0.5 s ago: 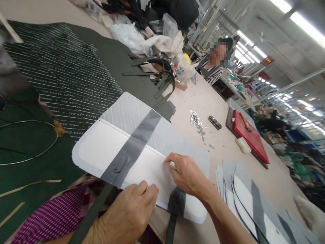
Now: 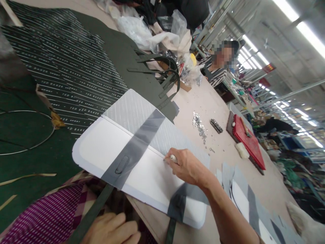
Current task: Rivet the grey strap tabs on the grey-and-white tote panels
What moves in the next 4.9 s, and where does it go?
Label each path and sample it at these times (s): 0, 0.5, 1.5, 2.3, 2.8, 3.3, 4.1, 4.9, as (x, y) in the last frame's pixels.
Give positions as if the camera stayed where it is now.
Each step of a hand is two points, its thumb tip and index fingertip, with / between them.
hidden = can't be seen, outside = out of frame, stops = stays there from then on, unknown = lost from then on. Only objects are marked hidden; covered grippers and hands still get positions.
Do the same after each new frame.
white-handled setting tool: (174, 159) (175, 160) (176, 157) (175, 156) (172, 156) (171, 157) (189, 165) (186, 163)
left hand: (132, 238)/(137, 239) (121, 179)/(139, 173) (157, 174)/(159, 171) (155, 174)/(161, 168) (154, 174)/(160, 168) (154, 174)/(161, 169) (153, 171)/(162, 164) (155, 168)/(160, 165)
right hand: (170, 160)/(167, 162) (173, 162)/(170, 165) (171, 159)/(172, 166) (169, 157)/(168, 162) (167, 156)/(167, 162) (168, 157)/(167, 163) (213, 154)/(209, 157) (205, 151)/(200, 149)

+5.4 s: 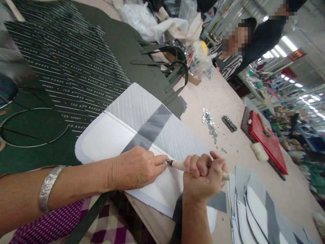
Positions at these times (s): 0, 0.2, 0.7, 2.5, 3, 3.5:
grey-and-white tote panel with dark green printed face: (152, 148) (152, 148) (152, 148) (227, 188) (274, 230) (290, 243)
white-handled setting tool: (196, 169) (190, 166) (168, 137) hidden hidden hidden
handful of dark metal rivets: hidden hidden hidden hidden (139, 219) outside
left hand: (158, 171)/(165, 166) (158, 171)/(164, 167) (155, 170)/(154, 168) unknown
right hand: (219, 156)/(213, 154) (206, 153)/(197, 153) (156, 126)/(150, 131) unknown

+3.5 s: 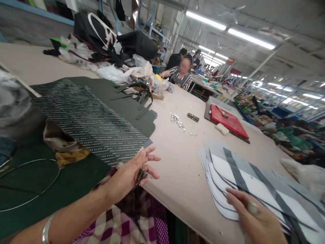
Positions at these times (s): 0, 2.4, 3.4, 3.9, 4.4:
white-handled setting tool: hidden (159, 171) (160, 177) (150, 185) (158, 193)

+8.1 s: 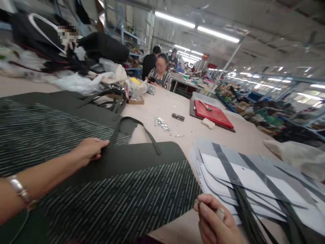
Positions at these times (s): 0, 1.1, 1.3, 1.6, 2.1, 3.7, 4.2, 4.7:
grey-and-white tote panel with dark green printed face and loose tab: hidden (124, 195) (125, 194) (123, 191) (123, 189) hidden hidden (113, 174)
white-handled setting tool: (220, 216) (157, 175) (156, 177) (156, 177) (154, 179) hidden (198, 143) (194, 147)
right hand: (196, 202)/(193, 200) (147, 179)/(145, 181) (147, 179)/(145, 182) (147, 180)/(146, 182) (149, 180)/(151, 183) (188, 143)/(188, 142) (181, 139)/(183, 136) (178, 134)/(179, 139)

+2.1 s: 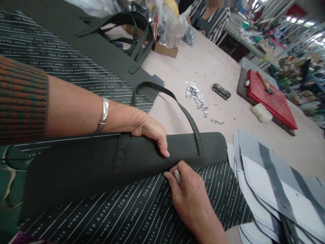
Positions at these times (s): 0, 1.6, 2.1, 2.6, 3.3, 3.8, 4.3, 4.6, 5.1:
grey-and-white tote panel with dark green printed face and loose tab: (135, 186) hidden hidden (125, 150) stops
white-handled setting tool: (178, 176) hidden (244, 139) (249, 150) (170, 162) (172, 158) (175, 153) (184, 160) (171, 152)
small silver washer: hidden hidden hidden (226, 121) (182, 138) (141, 153) stops
right hand: (169, 173)/(173, 180) (234, 137)/(231, 135) (219, 125)/(221, 122) (226, 121)/(222, 128) (147, 151)/(148, 156) (145, 152)/(147, 152) (145, 152)/(147, 149) (158, 136)/(158, 135) (204, 131)/(197, 137)

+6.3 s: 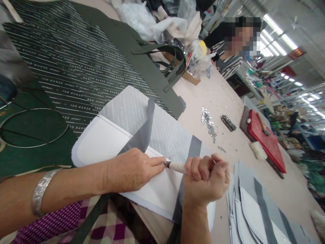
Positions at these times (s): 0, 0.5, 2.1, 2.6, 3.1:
grey-and-white tote panel with dark green printed face and loose tab: (148, 149) (148, 149) (157, 165) outside outside
white-handled setting tool: (190, 170) (174, 156) hidden hidden outside
left hand: (154, 172)/(164, 167) (150, 172)/(156, 172) unknown
right hand: (223, 159)/(213, 159) (172, 133)/(162, 136) outside unknown

